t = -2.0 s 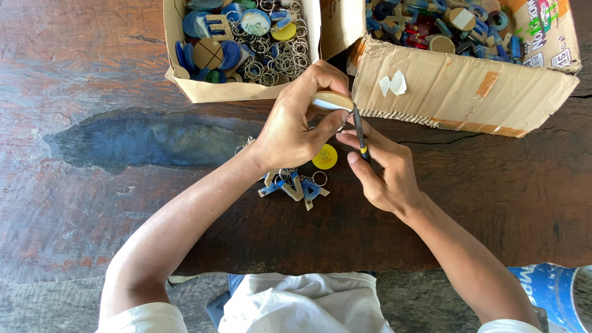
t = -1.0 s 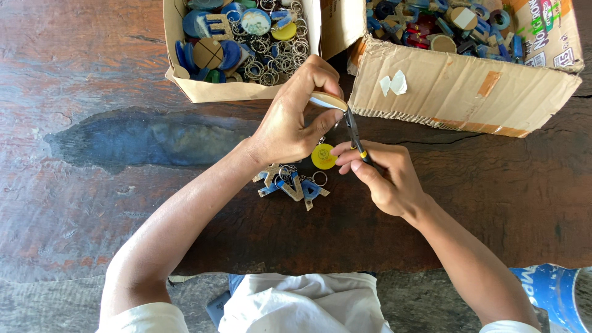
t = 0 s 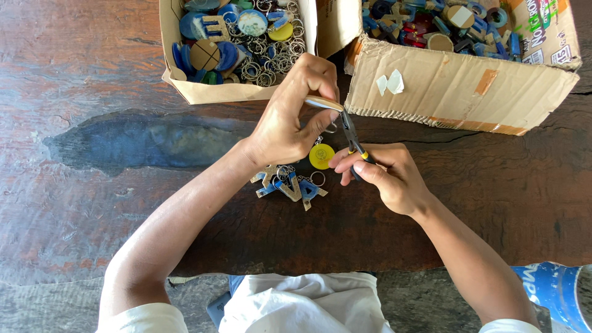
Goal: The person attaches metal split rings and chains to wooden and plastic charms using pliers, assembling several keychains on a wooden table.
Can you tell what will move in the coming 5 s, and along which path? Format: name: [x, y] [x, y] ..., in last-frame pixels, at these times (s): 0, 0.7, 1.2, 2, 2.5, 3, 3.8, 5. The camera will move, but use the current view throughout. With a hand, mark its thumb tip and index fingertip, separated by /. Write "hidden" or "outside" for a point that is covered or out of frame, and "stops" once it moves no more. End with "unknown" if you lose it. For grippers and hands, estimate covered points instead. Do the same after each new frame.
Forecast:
black and yellow needle-nose pliers: [354, 143] [356, 146] [360, 146] [367, 137] [367, 128] [364, 133] [369, 132] [364, 133]
round wooden charm with key chain: [324, 104] [337, 121] [341, 128] [328, 120] [332, 108] [328, 102] [344, 105] hidden
left hand: [337, 106]/[332, 101] [332, 112]/[337, 119] [337, 118]/[337, 129] [351, 119]/[349, 108] [345, 107]/[350, 101] [343, 101]/[348, 96] [344, 102]/[346, 97] [341, 108]/[342, 101]
right hand: [357, 165]/[340, 174] [356, 167]/[340, 170] [360, 165]/[351, 172] [365, 144]/[370, 152] [367, 142]/[369, 138] [362, 152]/[350, 143] [368, 153]/[357, 144] [365, 156]/[354, 157]

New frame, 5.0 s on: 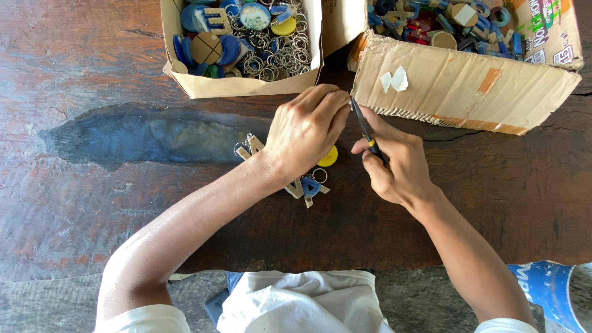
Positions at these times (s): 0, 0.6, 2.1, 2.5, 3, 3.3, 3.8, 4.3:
black and yellow needle-nose pliers: [367, 130] [416, 117] [401, 141] [405, 135] [380, 122] stops
round wooden charm with key chain: hidden hidden [358, 157] [360, 135] [335, 114] stops
left hand: [346, 104]/[346, 97] [366, 129]/[373, 125] [359, 148]/[362, 143] [357, 138]/[362, 133] [350, 121]/[355, 114] [350, 120]/[354, 117] [349, 120]/[354, 117] [343, 117]/[347, 121]
right hand: [369, 154]/[357, 154] [373, 131]/[377, 126] [362, 147]/[372, 145] [380, 133]/[373, 132] [392, 130]/[381, 118] [392, 131]/[374, 102] [394, 135]/[374, 100] [392, 134]/[380, 101]

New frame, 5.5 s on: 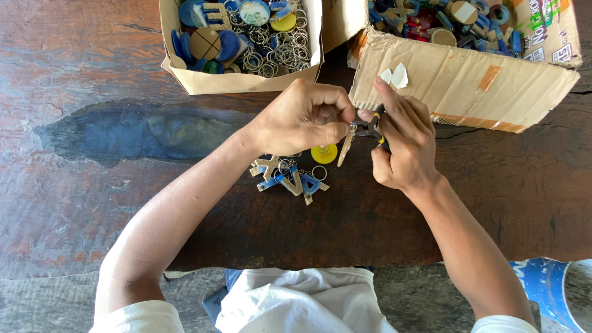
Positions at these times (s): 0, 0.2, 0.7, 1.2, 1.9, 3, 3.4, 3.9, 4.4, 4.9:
black and yellow needle-nose pliers: [373, 130] [371, 133] [367, 132] [380, 111] [346, 124] [342, 127] [341, 129] [342, 127] [344, 127] [382, 142]
round wooden charm with key chain: [346, 147] [345, 151] [337, 146] [286, 172] [301, 166] stops
wood and blue resin letter V keychain: [280, 10] [280, 10] [280, 10] [280, 10] [280, 7] outside outside outside [415, 11] [346, 115]
dark blue round resin charm: hidden hidden hidden hidden hidden hidden hidden hidden outside [356, 73]
left hand: [345, 130]/[350, 129] [346, 135]/[350, 134] [341, 132]/[340, 130] [301, 164]/[301, 163] [263, 15]/[277, 24] outside outside [366, 14]/[370, 14] outside [348, 69]/[354, 86]
right hand: [384, 136]/[366, 116] [382, 138]/[363, 119] [377, 142]/[373, 144] [380, 128]/[363, 121] [355, 133]/[348, 132] [342, 136]/[341, 130] [344, 139]/[343, 132] [347, 138]/[346, 131] [342, 134]/[339, 128] [347, 134]/[356, 121]

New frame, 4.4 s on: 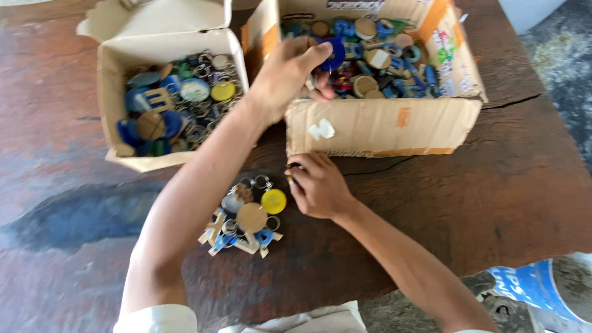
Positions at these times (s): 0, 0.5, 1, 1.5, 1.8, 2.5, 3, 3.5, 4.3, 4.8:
black and yellow needle-nose pliers: [290, 172] [314, 190] [324, 182] [327, 157] [334, 151] [322, 149] [305, 157] [300, 161] [301, 160] [305, 155]
wood and blue resin letter V keychain: [312, 83] [271, 176] [273, 196] [278, 196] [282, 194] [244, 215] [239, 216] stops
dark blue round resin charm: [331, 53] [278, 135] [250, 136] hidden hidden hidden hidden [300, 45] hidden hidden
left hand: [329, 48]/[325, 62] [269, 134]/[281, 145] [245, 129]/[248, 135] [263, 162]/[256, 169] [298, 201]/[295, 185] [253, 199]/[254, 199] [230, 121]/[234, 128] [311, 30]/[323, 37] [236, 46]/[247, 48] [212, 85]/[221, 72]
right hand: [289, 180]/[288, 174] [283, 187]/[288, 174] [296, 193]/[296, 189] [303, 180]/[301, 179] [310, 175]/[307, 174] [302, 168]/[301, 168] [290, 172]/[291, 175] [288, 175]/[289, 180] [290, 174]/[291, 180] [293, 171]/[293, 176]

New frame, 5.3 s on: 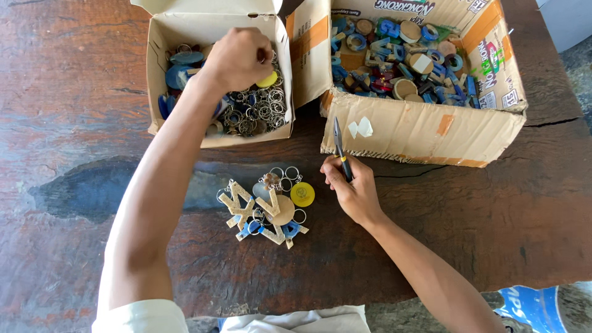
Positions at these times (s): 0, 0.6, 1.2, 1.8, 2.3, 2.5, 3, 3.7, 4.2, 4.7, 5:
black and yellow needle-nose pliers: [340, 151] [349, 152] [354, 149] [352, 151] [355, 156] [351, 160] [343, 160] [339, 163] [336, 163] [337, 166] [334, 174]
dark blue round resin charm: hidden [306, 154] [303, 156] [301, 152] [294, 148] [290, 147] [282, 143] [283, 146] [288, 151] [286, 151] [287, 158]
metal split ring with chain: [265, 57] [331, 165] [328, 166] [324, 165] [326, 172] [323, 180] [317, 160] [314, 159] [314, 160] [313, 151] [305, 174]
left hand: [261, 62]/[267, 63] [332, 161]/[333, 161] [328, 161]/[330, 162] [323, 157]/[327, 160] [320, 171]/[320, 169] [320, 173]/[319, 170] [307, 142]/[312, 141] [311, 140]/[316, 140] [313, 151]/[313, 150] [311, 149]/[310, 150] [305, 154]/[306, 159]
right hand: [327, 167]/[324, 171] [320, 175]/[320, 169] [325, 177]/[327, 167] [324, 176]/[327, 169] [327, 171]/[330, 167] [328, 173]/[332, 170] [339, 165]/[327, 152] [339, 170]/[325, 168] [341, 169]/[326, 165] [345, 173]/[332, 178] [341, 175]/[337, 187]

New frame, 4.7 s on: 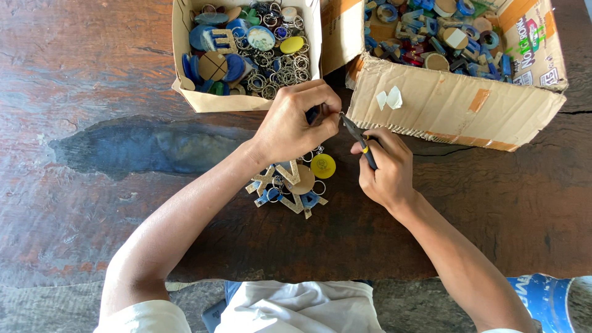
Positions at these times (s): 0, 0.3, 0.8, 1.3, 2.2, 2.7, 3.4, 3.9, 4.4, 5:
black and yellow needle-nose pliers: [361, 140] [357, 148] [364, 145] [354, 157] [355, 159] [358, 157] [354, 162] [365, 147] [375, 134] [368, 131]
dark blue round resin charm: [314, 115] [314, 122] [315, 117] [315, 109] [333, 116] [330, 120] [331, 121] [326, 110] [348, 128] [338, 122]
metal split ring with chain: [339, 120] [329, 144] [324, 143] [318, 147] [328, 156] [331, 147] [322, 168] [340, 127] [348, 131] [344, 123]
left hand: [340, 114]/[339, 115] [333, 119]/[333, 125] [339, 122]/[334, 133] [319, 117]/[331, 89] [338, 130]/[345, 107] [335, 128]/[337, 108] [335, 127]/[336, 110] [334, 117]/[336, 87] [343, 119]/[350, 112] [340, 115]/[345, 115]
right hand: [368, 147]/[355, 152] [364, 149]/[360, 161] [377, 141]/[373, 153] [358, 150]/[362, 164] [359, 151]/[358, 167] [362, 149]/[356, 166] [356, 156]/[350, 170] [370, 146]/[363, 159] [385, 130]/[383, 146] [375, 138]/[371, 142]

